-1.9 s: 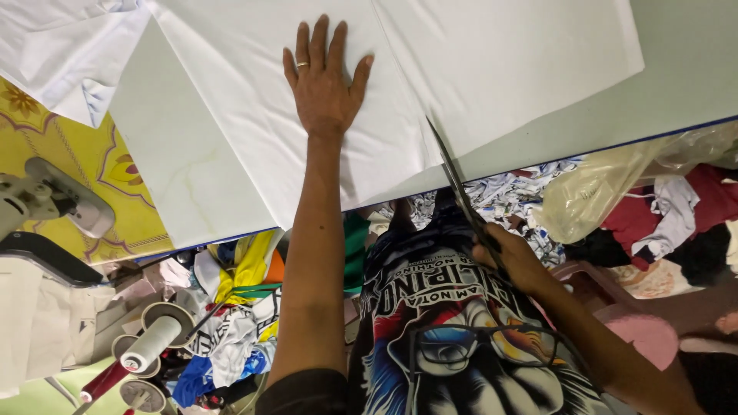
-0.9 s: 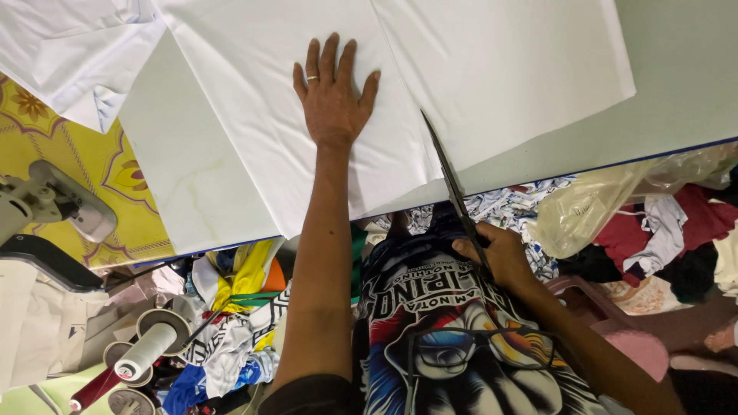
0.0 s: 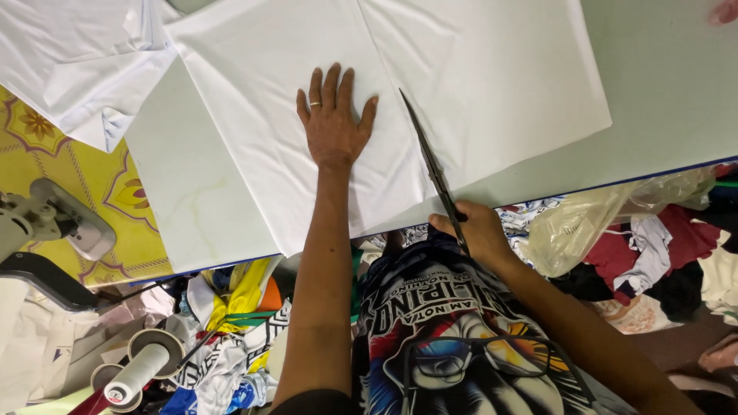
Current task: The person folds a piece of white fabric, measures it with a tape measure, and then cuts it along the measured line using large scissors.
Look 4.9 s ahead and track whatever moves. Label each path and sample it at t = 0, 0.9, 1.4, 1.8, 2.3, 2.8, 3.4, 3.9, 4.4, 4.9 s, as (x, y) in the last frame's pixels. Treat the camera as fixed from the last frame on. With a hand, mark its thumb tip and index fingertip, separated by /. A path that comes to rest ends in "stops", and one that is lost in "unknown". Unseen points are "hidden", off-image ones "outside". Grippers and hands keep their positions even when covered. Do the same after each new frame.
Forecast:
large black scissors: (439, 181) (420, 135) (415, 119) (407, 106) (399, 82) (391, 57) (374, 23) (424, 25) (636, 85) (661, 128)
white fabric panel: (490, 75) (490, 75) (490, 75) (490, 75) (490, 75) (490, 75) (490, 75) (490, 75) (464, 52) (550, 169)
left hand: (375, 98)/(349, 70) (373, 94)/(343, 67) (288, 67)/(251, 45) (286, 64)/(250, 45) (284, 64)/(248, 46) (283, 63)/(249, 45) (281, 64)/(248, 46) (276, 71)/(243, 48) (433, 119)/(418, 114) (412, 191)/(399, 181)
right hand: (430, 218)/(447, 230) (406, 163)/(434, 181) (394, 135)/(423, 155) (385, 113)/(414, 133) (374, 89)/(404, 109) (365, 60)/(396, 82) (341, 23)/(379, 53) (421, 61)/(446, 69) (634, 119)/(640, 85) (699, 82)/(713, 27)

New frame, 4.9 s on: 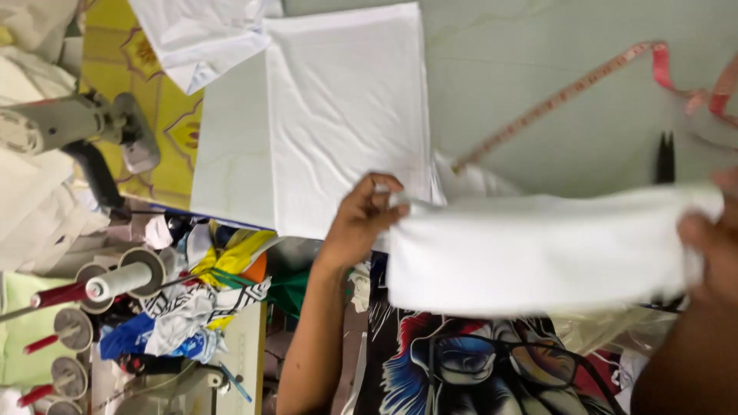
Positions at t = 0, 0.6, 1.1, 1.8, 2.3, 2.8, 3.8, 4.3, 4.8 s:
pink tape measure: (657, 63) (657, 63) (657, 63) (657, 63) (657, 63) (657, 63) (627, 74) outside outside
white fabric panel: (348, 115) (348, 115) (349, 223) (172, 32) (215, 40) hidden hidden hidden hidden
white fabric panel: (542, 251) (351, 111) (351, 112) outside outside outside (218, 73) (154, 13) (154, 13)
left hand: (405, 208)/(398, 195) (250, 133)/(235, 123) (289, 187)/(275, 184) outside (183, 50)/(145, 15) (210, 44)/(220, 30) (271, 122)/(260, 99) (222, 44)/(204, 17) (349, 131)/(328, 121)
right hand: (687, 221)/(713, 180) (429, 162)/(438, 143) (391, 196)/(409, 200) outside (294, 24)/outside (405, 114)/(410, 100) (465, 144)/(477, 125) (731, 134)/outside outside

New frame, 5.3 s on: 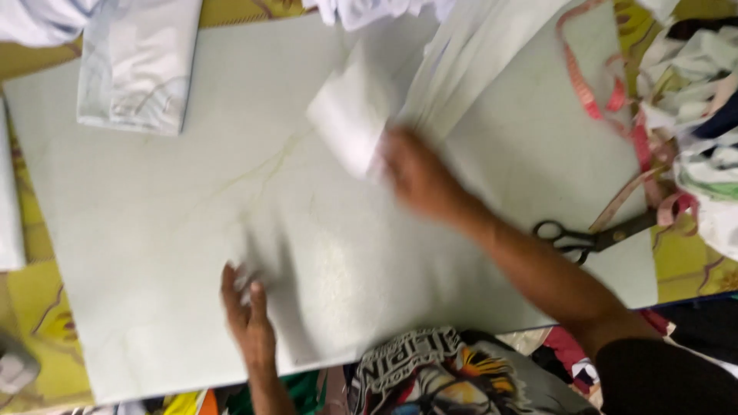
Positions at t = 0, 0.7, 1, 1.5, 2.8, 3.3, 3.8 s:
large white fabric sheet: (415, 86) (233, 235) (302, 262) (331, 253) (351, 283) (312, 246) (263, 200)
left hand: (255, 286)/(228, 266) outside (39, 413)/outside (208, 291)/(205, 283) (190, 385)/(187, 356) unknown
right hand: (387, 161)/(382, 155) (454, 161)/(447, 147) (460, 317)/(470, 294) (413, 237)/(414, 235) (531, 257)/(530, 239) unknown

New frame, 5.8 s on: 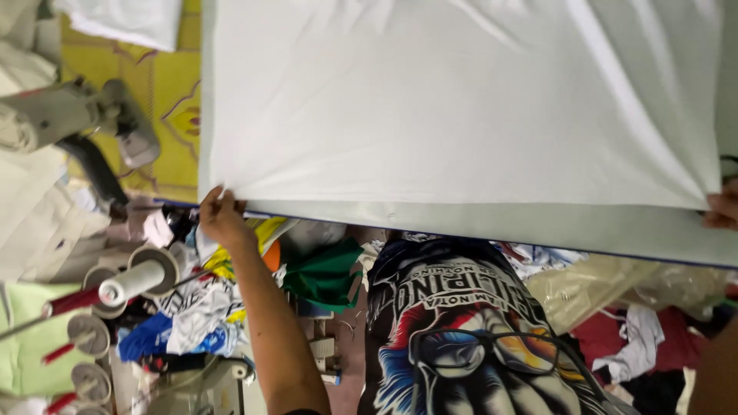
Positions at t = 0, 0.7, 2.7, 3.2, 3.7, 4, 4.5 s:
large white fabric sheet: (461, 104) (483, 70) (485, 97) (503, 104) (531, 113) (512, 131) (520, 102)
left hand: (228, 193)/(219, 189) (399, 118)/(355, 83) unknown

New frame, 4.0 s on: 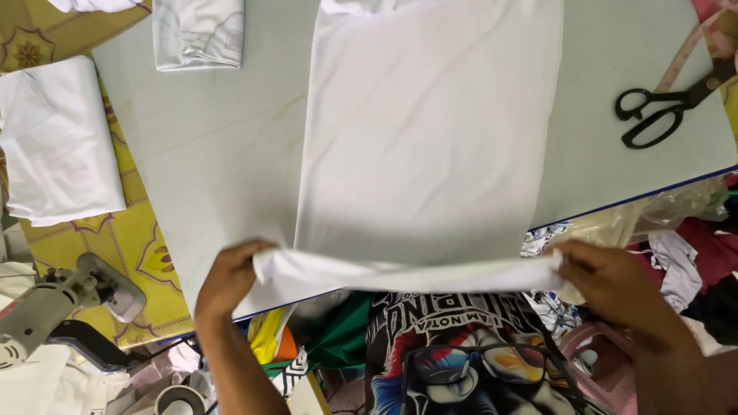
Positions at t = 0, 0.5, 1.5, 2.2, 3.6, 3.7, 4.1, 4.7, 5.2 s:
large black scissors: (675, 104) (675, 104) (675, 104) (675, 104) (675, 104) (675, 104) (675, 104) (675, 104) (629, 112)
large white fabric sheet: (427, 150) (428, 121) (324, 171) (361, 160) (380, 135) (377, 143) (376, 147) (371, 155) (371, 155)
left hand: (256, 268)/(283, 249) (370, 158)/(340, 134) outside outside (269, 81)/(261, 70) (272, 75)/(271, 72) (270, 50)/(273, 53) (290, 92)/(281, 77) (371, 249)/(342, 218)
right hand: (560, 267)/(543, 255) (532, 133)/(537, 109) (500, 150)/(509, 151) (537, 137)/(525, 125) (375, 224)/(383, 225) (373, 228)/(374, 217) (398, 219)/(390, 206) (434, 200)/(428, 195) (631, 116)/(636, 107)

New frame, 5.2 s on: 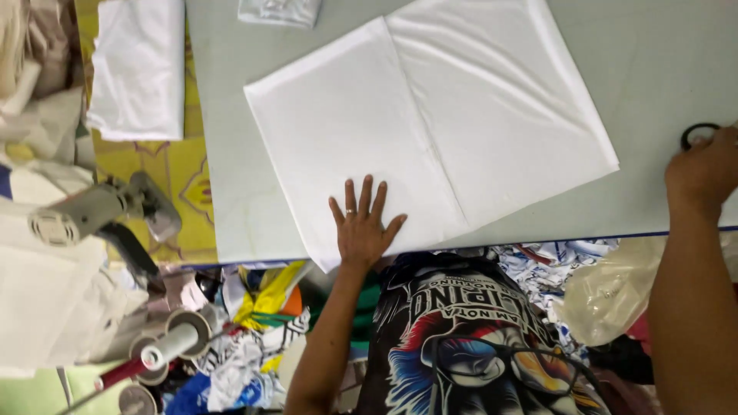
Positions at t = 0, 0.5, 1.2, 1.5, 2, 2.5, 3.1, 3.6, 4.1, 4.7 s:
large black scissors: (703, 138) (676, 242) (494, 258) (492, 253) (480, 235) (471, 217) (456, 186) (441, 152) (436, 139) (421, 100)
right hand: (706, 139)/(713, 131) (656, 279)/(653, 284) (502, 316)/(514, 310) (492, 304)/(506, 307) (472, 284)/(499, 290) (461, 259)/(486, 268) (442, 220)/(467, 235) (423, 184)/(452, 201) (421, 163)/(446, 177) (405, 123)/(434, 141)

